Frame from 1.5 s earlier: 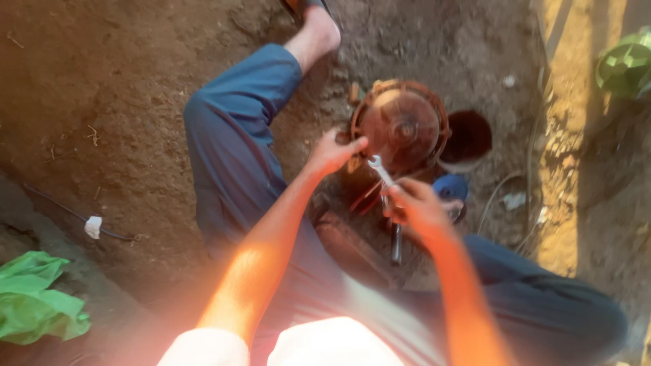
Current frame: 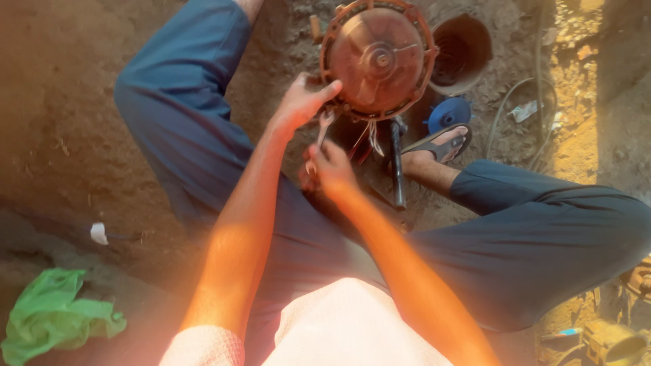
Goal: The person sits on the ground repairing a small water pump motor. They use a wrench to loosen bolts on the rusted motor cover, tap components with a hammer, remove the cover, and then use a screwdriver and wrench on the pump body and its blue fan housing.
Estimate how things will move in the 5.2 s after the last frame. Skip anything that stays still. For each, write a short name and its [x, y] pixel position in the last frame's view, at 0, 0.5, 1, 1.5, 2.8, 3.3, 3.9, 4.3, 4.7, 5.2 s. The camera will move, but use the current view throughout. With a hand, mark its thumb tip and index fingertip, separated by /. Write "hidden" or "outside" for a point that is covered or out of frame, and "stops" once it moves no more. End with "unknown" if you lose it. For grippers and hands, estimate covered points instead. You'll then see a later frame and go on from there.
silver open-end wrench: [321, 135] [357, 126] [360, 121] [337, 120] [361, 123] [359, 124] [361, 123] [364, 121] [359, 119] [344, 121]
left hand: [343, 82]/[324, 76] [342, 77]/[311, 69] [340, 77]/[320, 74] [339, 74]/[322, 68] [349, 102]/[320, 76] [342, 106]/[324, 80] [340, 115]/[324, 79] [338, 116]/[323, 75] [338, 111]/[326, 74] [323, 108]/[324, 73]
right hand: [315, 142]/[309, 152] [359, 136]/[351, 146] [362, 130]/[354, 141] [328, 119]/[321, 133] [361, 130]/[361, 151] [359, 133]/[358, 155] [365, 133]/[364, 153] [363, 126]/[360, 148] [358, 119]/[355, 142] [342, 120]/[333, 140]

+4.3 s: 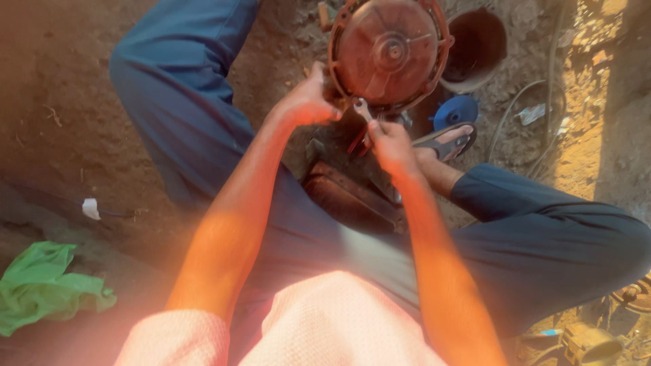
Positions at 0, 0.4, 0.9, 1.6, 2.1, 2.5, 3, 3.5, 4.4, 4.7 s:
silver open-end wrench: [368, 118] [363, 116] [348, 116] [366, 112] [361, 112] [375, 118] [373, 112] [372, 122] stops
metal-handled hammer: [403, 124] [403, 124] [403, 124] [403, 124] [403, 124] [403, 124] [403, 124] [403, 124] [402, 211] [393, 208]
left hand: [343, 111]/[331, 67] [343, 106]/[334, 66] [328, 101]/[332, 65] [338, 82]/[312, 33] [351, 97]/[333, 38] [349, 103]/[331, 44] [373, 135]/[386, 113] [372, 140]/[377, 135] [382, 140]/[377, 137] [386, 141]/[382, 138]
right hand: [367, 123]/[362, 145] [363, 116]/[357, 139] [346, 115]/[335, 135] [368, 114]/[365, 139] [358, 112]/[359, 142] [379, 121]/[376, 138] [378, 121]/[382, 122] [399, 134]/[409, 116] [407, 195]/[395, 195] [397, 193]/[388, 191]

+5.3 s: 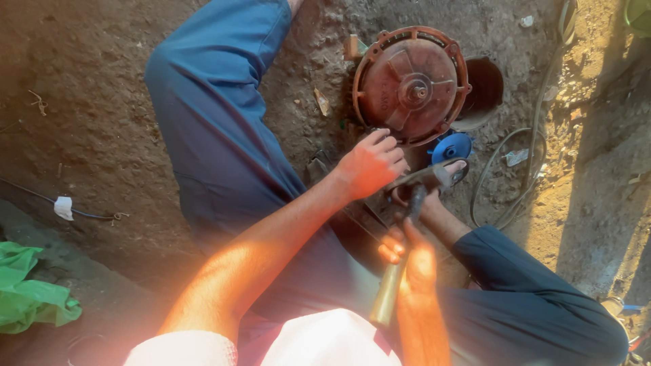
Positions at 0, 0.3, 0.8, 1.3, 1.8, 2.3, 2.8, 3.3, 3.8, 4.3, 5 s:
silver open-end wrench: [386, 148] [390, 150] [392, 155] [394, 159] [395, 160] [391, 165] [389, 167] [393, 168] [388, 168] stops
metal-handled hammer: [406, 232] [411, 229] [409, 232] [405, 241] [407, 244] [406, 252] [408, 256] [399, 263] [403, 259] [399, 266] [398, 256]
left hand: [396, 171]/[393, 169] [393, 174]/[394, 169] [390, 171]/[389, 168] [391, 175]/[388, 165] [385, 178]/[386, 164] [382, 181]/[382, 166] [373, 181]/[380, 164] [372, 182]/[376, 166] [372, 179]/[378, 166] [372, 178]/[377, 166] [367, 178]/[375, 166]
right hand: [407, 220]/[399, 218] [416, 223]/[403, 218] [413, 220]/[402, 218] [403, 225]/[394, 222] [406, 224]/[396, 223] [399, 230]/[390, 227] [404, 235]/[391, 231] [391, 233]/[375, 227] [402, 231]/[385, 225] [395, 235]/[378, 229] [394, 228]/[379, 225]

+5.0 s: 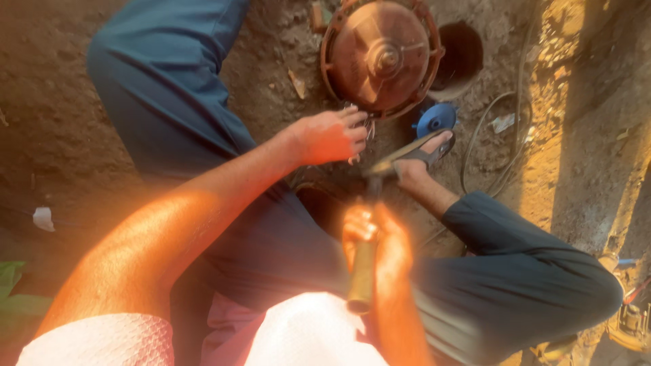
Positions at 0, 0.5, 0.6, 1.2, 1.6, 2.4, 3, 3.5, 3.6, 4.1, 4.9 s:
silver open-end wrench: [351, 133] [352, 133] [351, 133] [350, 135] [350, 123] [340, 110] [342, 80] outside outside outside outside
metal-handled hammer: [367, 224] [369, 225] [365, 226] [391, 210] [383, 162] [386, 150] stops
left hand: [348, 155]/[355, 142] [347, 157]/[353, 143] [346, 154]/[351, 142] [347, 159]/[355, 145] [361, 147]/[316, 111] [299, 130]/[302, 126] [298, 83]/[321, 32] [309, 71]/[322, 58] [311, 65]/[317, 55] outside outside
right hand: [379, 203]/[363, 202] [369, 199]/[367, 208] [362, 202]/[368, 213] [384, 182]/[392, 195] [372, 136]/[367, 144] [425, 103]/[431, 110] [427, 17]/[440, 4] [419, 41]/[434, 26] [421, 48]/[433, 33] [420, 85]/[429, 81] [410, 89]/[425, 83]

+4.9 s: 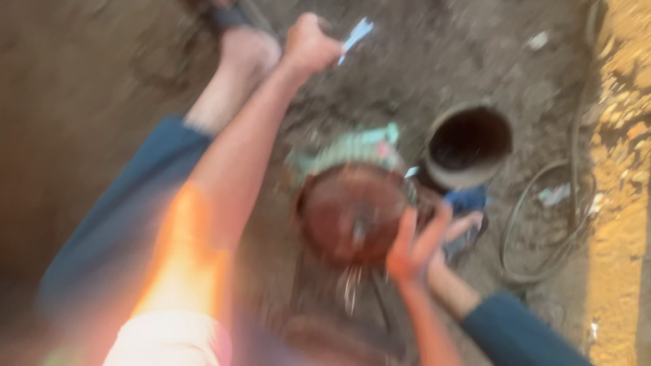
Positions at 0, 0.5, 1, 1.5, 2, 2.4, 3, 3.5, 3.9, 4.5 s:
silver open-end wrench: [353, 40] [298, 312] [315, 266] [289, 365] outside outside outside outside outside outside
metal-handled hammer: [380, 302] [380, 302] [382, 281] [412, 331] outside outside outside outside outside outside
left hand: [355, 42]/[332, 26] [305, 250]/[311, 257] [312, 268]/[322, 269] [332, 241]/[340, 247] [345, 236]/[354, 240] [343, 235]/[352, 239] [339, 233]/[350, 238] [345, 235]/[352, 243] [346, 230]/[354, 236] [347, 234]/[356, 242]
right hand: [412, 212]/[432, 195] [419, 199]/[434, 198] [381, 193]/[384, 192] [437, 199]/[438, 199] [398, 284]/[407, 270] [405, 271]/[404, 259] [370, 263]/[373, 257] [347, 260]/[367, 248] [375, 264]/[387, 260] [399, 255]/[399, 250]

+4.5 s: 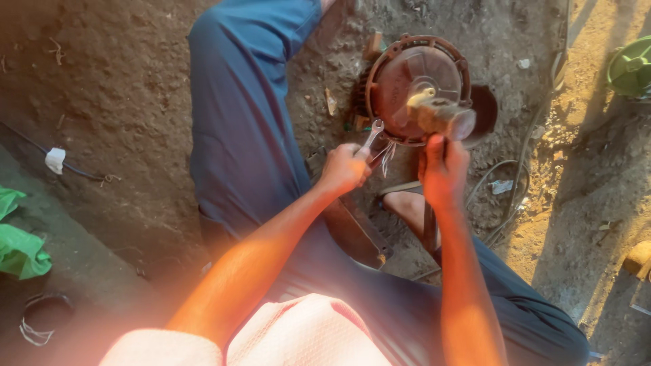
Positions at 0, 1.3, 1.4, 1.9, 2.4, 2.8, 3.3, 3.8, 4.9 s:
silver open-end wrench: [370, 139] [350, 140] [351, 141] [347, 144] [347, 133] [341, 122] [361, 141] [363, 119] [358, 137]
metal-handled hammer: [435, 163] [410, 191] [403, 194] [402, 179] [380, 165] stops
left hand: [366, 148]/[368, 161] [334, 150]/[347, 134] [332, 153]/[347, 133] [332, 146]/[343, 125] [335, 136]/[343, 122] [327, 127]/[335, 117] [340, 141]/[357, 128] [340, 123]/[354, 114] [360, 139]/[350, 139]
right hand: [437, 137]/[425, 148] [422, 149]/[421, 157] [412, 151]/[415, 156] [410, 141]/[410, 147] [456, 79]/[443, 90] [455, 91]/[451, 94] [457, 116]/[454, 127] [463, 86]/[456, 93] [454, 95]/[447, 96]

